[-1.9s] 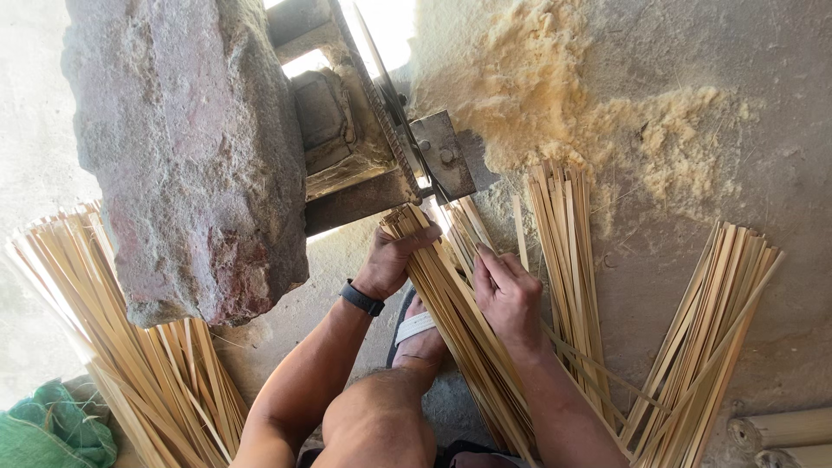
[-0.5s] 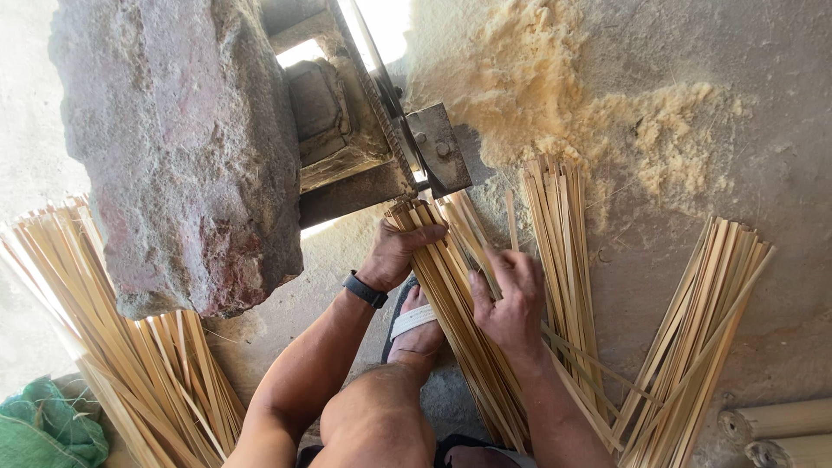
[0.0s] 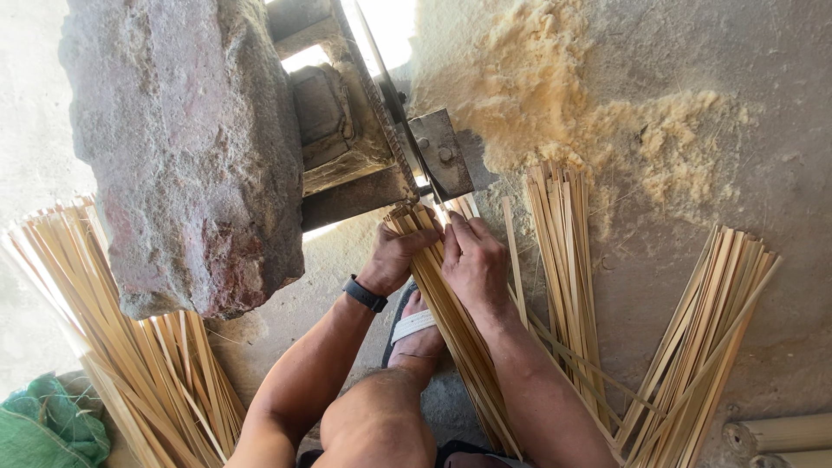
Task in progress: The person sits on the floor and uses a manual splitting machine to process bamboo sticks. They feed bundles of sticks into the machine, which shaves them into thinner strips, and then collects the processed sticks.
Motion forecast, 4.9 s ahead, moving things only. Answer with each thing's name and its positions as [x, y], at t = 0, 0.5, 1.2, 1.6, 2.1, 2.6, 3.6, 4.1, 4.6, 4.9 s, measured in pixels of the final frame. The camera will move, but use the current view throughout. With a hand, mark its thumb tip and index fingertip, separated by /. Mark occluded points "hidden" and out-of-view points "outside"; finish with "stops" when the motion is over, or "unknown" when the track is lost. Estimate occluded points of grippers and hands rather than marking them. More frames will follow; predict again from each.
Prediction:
thin bamboo strip: hidden hidden [469, 288] [454, 233] hidden hidden hidden hidden hidden hidden
thin bamboo strip: hidden hidden hidden hidden [467, 276] [451, 232] hidden hidden hidden hidden
thin bamboo strip: hidden hidden hidden hidden hidden hidden hidden hidden [468, 283] [471, 262]
right hand: [448, 229]/[453, 218] [472, 266]/[474, 257] [461, 280]/[468, 259] [455, 240]/[457, 223] [462, 273]/[463, 262] [451, 239]/[453, 225] [475, 272]/[487, 252] [462, 247]/[461, 234] [460, 283]/[463, 263] [474, 273]/[474, 252]

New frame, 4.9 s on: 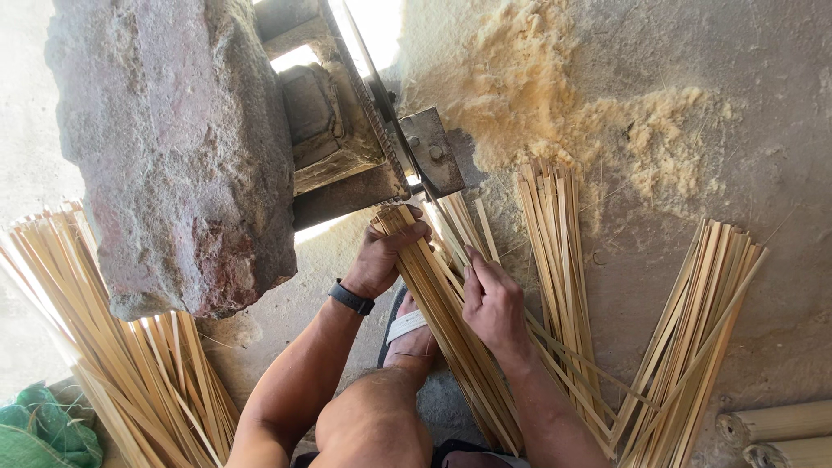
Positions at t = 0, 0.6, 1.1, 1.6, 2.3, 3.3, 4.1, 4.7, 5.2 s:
thin bamboo strip: [467, 260] [480, 278] hidden hidden hidden hidden hidden hidden hidden
thin bamboo strip: hidden hidden hidden hidden hidden [460, 273] [450, 228] hidden hidden
left hand: [418, 228]/[419, 215] [430, 234]/[428, 223] [427, 227]/[428, 217] [430, 229]/[429, 220] [427, 229]/[429, 221] [425, 232]/[430, 224] [425, 229]/[426, 222] [433, 235]/[435, 229] [422, 228]/[426, 217]
right hand: [470, 272]/[470, 250] [466, 273]/[482, 249] [468, 255]/[468, 248] [465, 245]/[469, 238] [446, 227]/[446, 225] [451, 273]/[453, 258] [447, 232]/[451, 230] [447, 228]/[449, 214] [455, 267]/[453, 259]

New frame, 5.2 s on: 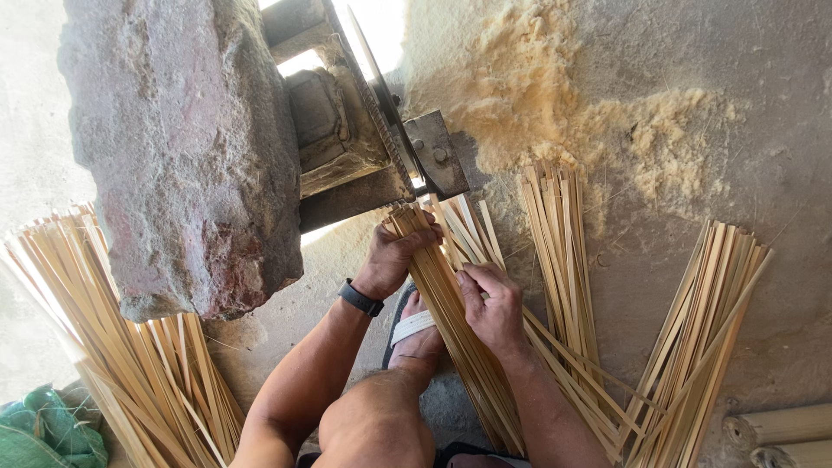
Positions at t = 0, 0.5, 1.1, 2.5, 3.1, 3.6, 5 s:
thin bamboo strip: [463, 270] [453, 230] [478, 275] hidden hidden hidden hidden
thin bamboo strip: hidden hidden hidden hidden [467, 273] [453, 232] hidden
left hand: [428, 233]/[432, 223] [431, 236]/[441, 228] [434, 234]/[436, 225] [438, 248]/[441, 224] [431, 239]/[436, 221] [430, 247]/[434, 221] [435, 239]/[439, 216]
right hand: [461, 272]/[459, 264] [456, 238]/[453, 233] [468, 275]/[478, 247] [463, 242]/[463, 230] [469, 280]/[467, 264] [452, 238]/[452, 229] [435, 318]/[458, 285]

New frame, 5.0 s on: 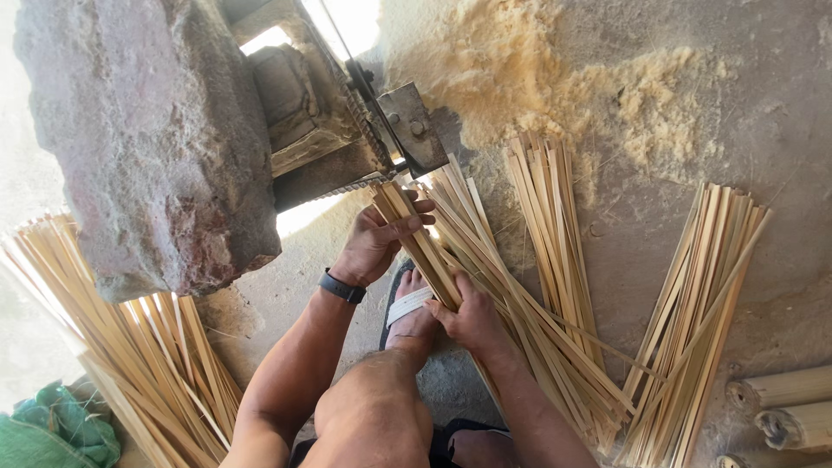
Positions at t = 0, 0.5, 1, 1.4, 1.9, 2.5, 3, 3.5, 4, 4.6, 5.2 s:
thin bamboo strip: hidden [449, 253] [443, 221] [475, 250] hidden hidden hidden hidden hidden hidden hidden
thin bamboo strip: hidden hidden hidden hidden hidden [453, 254] [454, 255] [442, 221] [461, 265] hidden hidden
left hand: [412, 221]/[416, 196] [414, 215]/[417, 203] [418, 218]/[423, 209] [418, 217]/[421, 208] [419, 220]/[423, 204] [417, 219]/[422, 210] [423, 222]/[425, 220] stops
right hand: [420, 301]/[445, 266] [451, 258]/[453, 249] [444, 226]/[445, 211] [472, 249]/[476, 236] [439, 218]/[440, 204] [451, 258]/[452, 250] [452, 262]/[454, 259] [443, 224]/[445, 218] [454, 257]/[463, 239] [451, 231]/[454, 215] [451, 254]/[455, 227]

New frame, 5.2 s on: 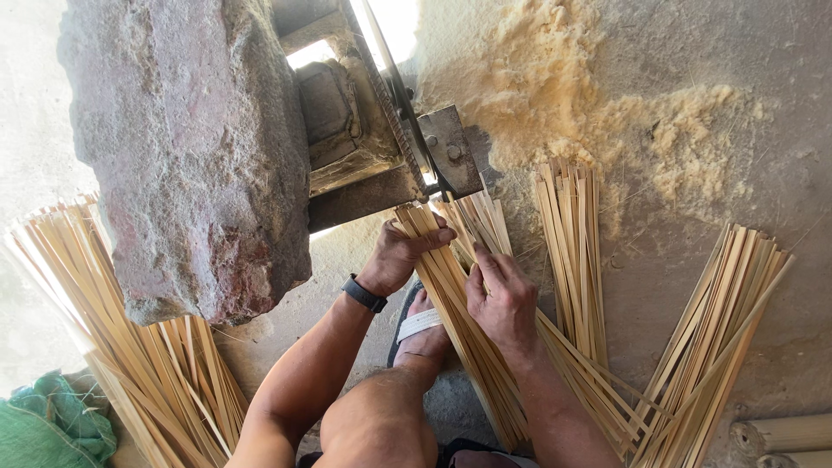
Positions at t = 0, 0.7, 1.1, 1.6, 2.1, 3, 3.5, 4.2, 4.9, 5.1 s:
thin bamboo strip: hidden hidden [472, 248] [458, 226] hidden hidden hidden hidden hidden hidden
thin bamboo strip: hidden hidden hidden hidden [472, 266] [450, 220] [477, 252] hidden hidden hidden
thin bamboo strip: hidden hidden hidden hidden hidden hidden hidden hidden [468, 245] [447, 218]
right hand: [471, 266]/[477, 239] [467, 246]/[473, 224] [474, 250]/[477, 232] [459, 235]/[463, 221] [470, 268]/[474, 257] [451, 228]/[454, 219] [475, 265]/[484, 245] [464, 239]/[466, 230] [467, 254]/[470, 239] [450, 225]/[451, 221]

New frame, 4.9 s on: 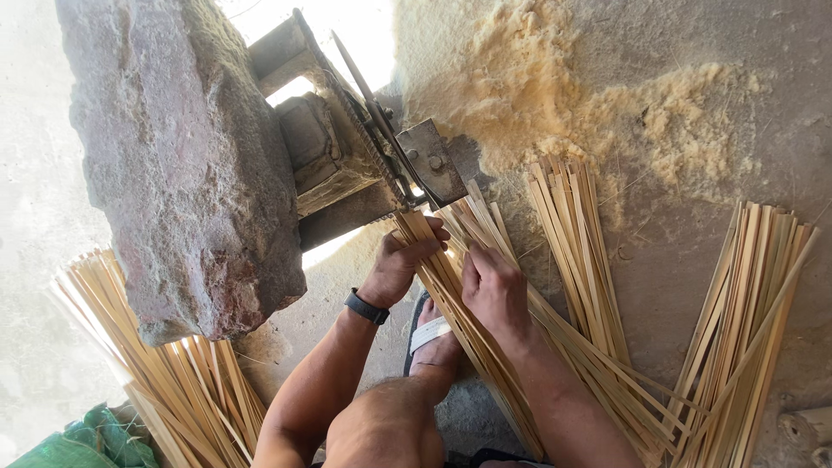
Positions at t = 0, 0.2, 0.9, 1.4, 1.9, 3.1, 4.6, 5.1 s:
thin bamboo strip: [465, 250] [442, 225] [459, 240] hidden hidden hidden hidden hidden
thin bamboo strip: hidden hidden hidden hidden [483, 277] [451, 234] hidden hidden
thin bamboo strip: hidden hidden hidden hidden hidden hidden [471, 252] [452, 230]
right hand: [466, 258]/[467, 243] [445, 231]/[447, 227] [460, 255]/[464, 235] [472, 279]/[481, 258] [486, 279]/[481, 263] [451, 243]/[455, 229] [469, 260]/[474, 242] [452, 241]/[455, 222]

